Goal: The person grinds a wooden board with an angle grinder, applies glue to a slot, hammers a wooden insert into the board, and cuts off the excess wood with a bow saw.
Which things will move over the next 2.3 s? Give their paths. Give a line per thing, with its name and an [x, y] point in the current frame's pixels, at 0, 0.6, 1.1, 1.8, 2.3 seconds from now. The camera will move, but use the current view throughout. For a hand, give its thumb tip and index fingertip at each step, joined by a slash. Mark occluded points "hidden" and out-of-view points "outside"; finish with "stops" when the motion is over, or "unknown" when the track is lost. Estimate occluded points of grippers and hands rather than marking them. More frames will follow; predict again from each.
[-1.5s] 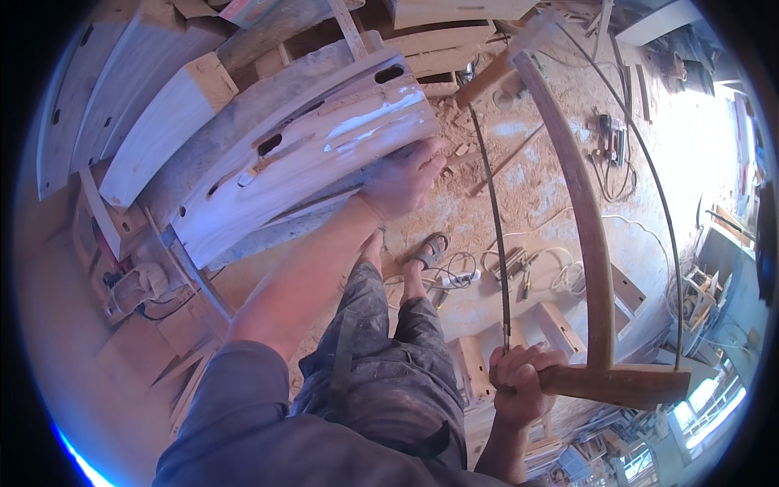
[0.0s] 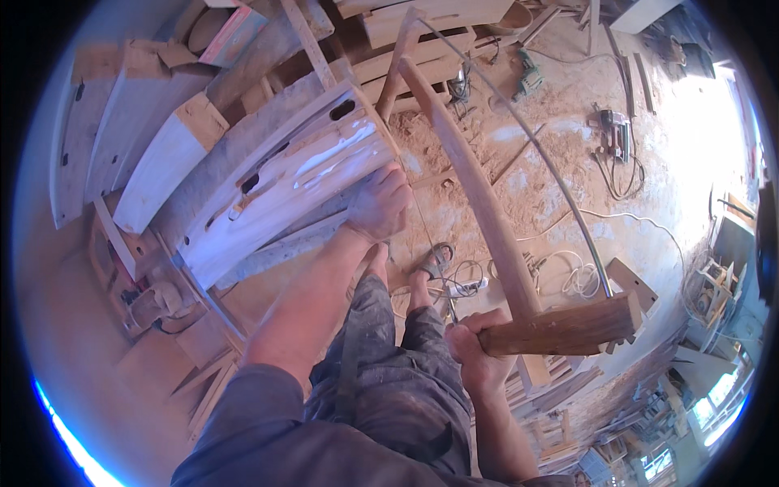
wooden bow saw: [484, 207] [479, 232] [474, 201] [476, 114] hidden
thin wooden strip: hidden hidden hidden [445, 185] [426, 208]
left hand: [404, 197]/[403, 195] [402, 199]/[402, 195] [401, 197]/[401, 194] [419, 213]/[422, 196] [410, 225]/[421, 203]
right hand: [458, 338]/[472, 337] [451, 391]/[460, 394] [444, 344]/[453, 366] [461, 139]/[466, 142] [454, 191]/[446, 187]

